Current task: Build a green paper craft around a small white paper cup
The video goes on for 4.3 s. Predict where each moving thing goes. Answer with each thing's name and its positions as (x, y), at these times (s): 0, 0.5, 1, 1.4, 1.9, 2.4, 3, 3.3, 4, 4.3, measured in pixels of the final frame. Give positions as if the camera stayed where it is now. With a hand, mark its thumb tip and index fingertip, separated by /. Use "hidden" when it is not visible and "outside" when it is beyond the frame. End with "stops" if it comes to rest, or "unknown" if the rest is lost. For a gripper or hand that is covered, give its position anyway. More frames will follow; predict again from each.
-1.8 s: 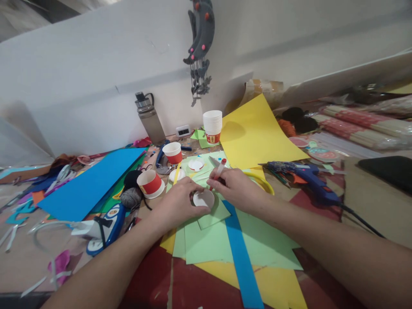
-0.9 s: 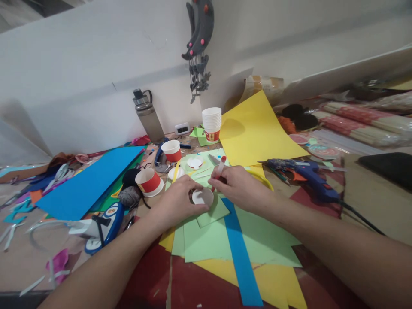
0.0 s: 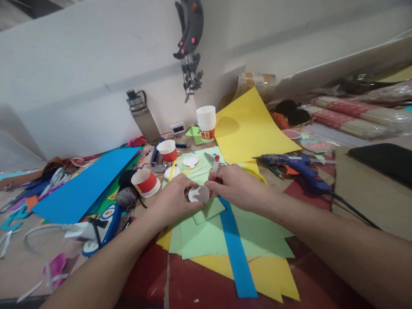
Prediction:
red and white pen: (214, 168) (213, 170) (224, 160) (218, 168) (210, 193) (209, 194) (214, 166) (212, 168) (205, 167) (193, 169)
left hand: (202, 202)/(201, 191) (203, 203)/(202, 192) (203, 203)/(201, 190) (203, 204)/(201, 192) (200, 203)/(201, 194) (202, 211)/(207, 207) (199, 213)/(209, 198) (203, 215)/(207, 197) (203, 218)/(206, 201) (203, 219)/(207, 202)
right hand: (209, 182)/(213, 191) (206, 186)/(212, 195) (211, 166)/(209, 174) (206, 177)/(204, 177) (207, 188)/(203, 182) (208, 187)/(204, 183) (203, 169)/(204, 178) (201, 173)/(204, 183) (197, 175)/(200, 185) (189, 176)/(192, 183)

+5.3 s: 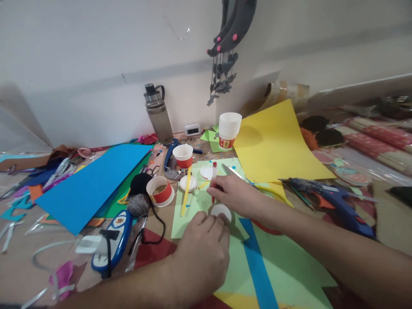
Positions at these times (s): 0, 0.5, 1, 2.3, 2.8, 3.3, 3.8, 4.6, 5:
red and white pen: (214, 179) (229, 180) (245, 196) (229, 232) (295, 207) (220, 191) (199, 189) (197, 189) (192, 198)
left hand: (225, 243)/(229, 222) (224, 240)/(231, 220) (210, 235)/(224, 227) (207, 224)/(217, 220) (219, 242)/(225, 232) outside/(242, 234) outside/(246, 244) outside/(246, 247) outside/(247, 241)
right hand: (210, 188)/(214, 196) (223, 190)/(226, 199) (234, 203)/(237, 215) (221, 233)/(217, 237) (261, 208)/(255, 211) (207, 206)/(210, 216) (196, 199)/(206, 208) (198, 200)/(209, 209) (197, 209)/(205, 218)

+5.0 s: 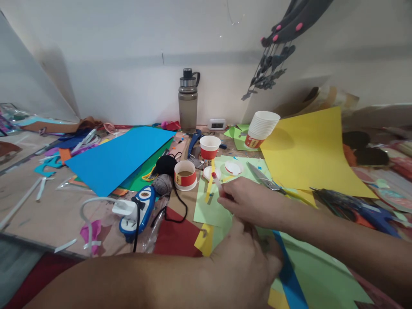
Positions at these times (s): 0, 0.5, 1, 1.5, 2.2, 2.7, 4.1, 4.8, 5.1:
red and white pen: (218, 185) (310, 183) (302, 239) (257, 250) (263, 252) (287, 254) (344, 227) (294, 221) (291, 223)
left hand: outside/(270, 237) outside/(272, 230) (246, 209)/(254, 214) (243, 212)/(250, 217) (245, 215)/(252, 218) (247, 213)/(251, 215) (244, 214)/(252, 216) (241, 212)/(255, 219) (243, 212)/(257, 221)
right hand: (222, 196)/(231, 206) (275, 184)/(267, 187) (275, 234)/(264, 231) (255, 237)/(241, 236) (255, 242)/(242, 241) (267, 242)/(255, 240) (300, 215)/(287, 209) (280, 218)/(271, 221) (275, 220)/(268, 223)

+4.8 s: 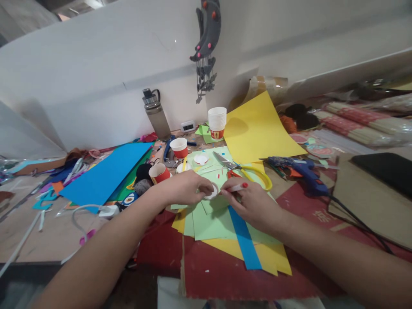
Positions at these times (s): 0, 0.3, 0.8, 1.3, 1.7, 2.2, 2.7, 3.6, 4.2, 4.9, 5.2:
red and white pen: (234, 189) (234, 191) (239, 185) (233, 190) (229, 193) (243, 172) (228, 167) (235, 167) (222, 166) (216, 165) (204, 164)
left hand: (201, 194)/(213, 196) (201, 193)/(215, 197) (203, 193)/(215, 197) (204, 192)/(215, 197) (206, 193)/(215, 196) (205, 200)/(214, 200) (203, 200)/(214, 199) (208, 203)/(217, 191) (220, 206)/(218, 193) (227, 210)/(218, 193) (240, 224)/(218, 195)
right hand: (224, 189)/(222, 194) (222, 192)/(221, 196) (225, 186)/(224, 194) (222, 190)/(222, 195) (217, 196)/(215, 201) (232, 171)/(228, 180) (220, 171)/(219, 178) (224, 170)/(224, 180) (213, 168)/(215, 181) (207, 170)/(211, 181) (200, 172)/(208, 180)

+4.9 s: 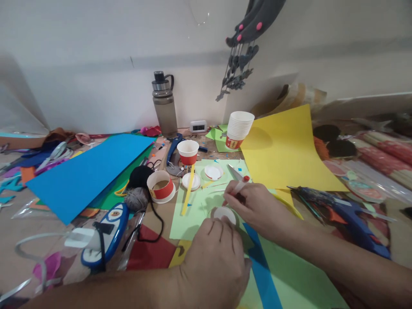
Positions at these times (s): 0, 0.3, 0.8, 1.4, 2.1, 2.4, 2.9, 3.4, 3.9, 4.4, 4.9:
white paper cup base disc: (225, 215) (225, 217) (219, 220) (224, 216) (225, 231) (227, 233) (202, 202) (223, 175) (235, 160) (241, 171) (241, 171)
red and white pen: (239, 187) (223, 183) (200, 186) (233, 178) (277, 232) (288, 231) (337, 205) (309, 196) (263, 187) hidden hidden
left hand: (251, 257)/(236, 226) (268, 283)/(236, 227) (266, 284)/(238, 230) (245, 255)/(232, 242) (224, 228)/(230, 222) (217, 234)/(234, 234) (220, 211)/(219, 209) (227, 177)/(230, 177) (234, 164)/(239, 163) (219, 188)/(222, 187) (221, 209)/(208, 191)
right hand: (226, 192)/(228, 207) (215, 191)/(226, 206) (202, 198)/(211, 208) (217, 188)/(221, 202) (248, 230)/(242, 233) (255, 227)/(249, 229) (304, 198)/(292, 202) (290, 183)/(278, 176) (262, 183)/(252, 174) (239, 168)/(238, 160) unknown

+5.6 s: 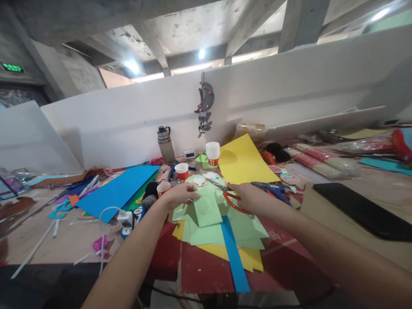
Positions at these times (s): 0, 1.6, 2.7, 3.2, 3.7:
small green paper square: (207, 208) (202, 166) (199, 153) (199, 157) (199, 157)
scissors with red and yellow handles: (229, 193) (228, 167) (219, 179) stops
left hand: (201, 198)/(196, 195) (204, 168)/(202, 164) (203, 157)/(203, 160) (205, 159)/(206, 164) (205, 159)/(207, 166)
right hand: (244, 200)/(229, 190) (217, 174)/(220, 161) (210, 179)/(208, 169) (208, 182)/(207, 169) (209, 183)/(207, 172)

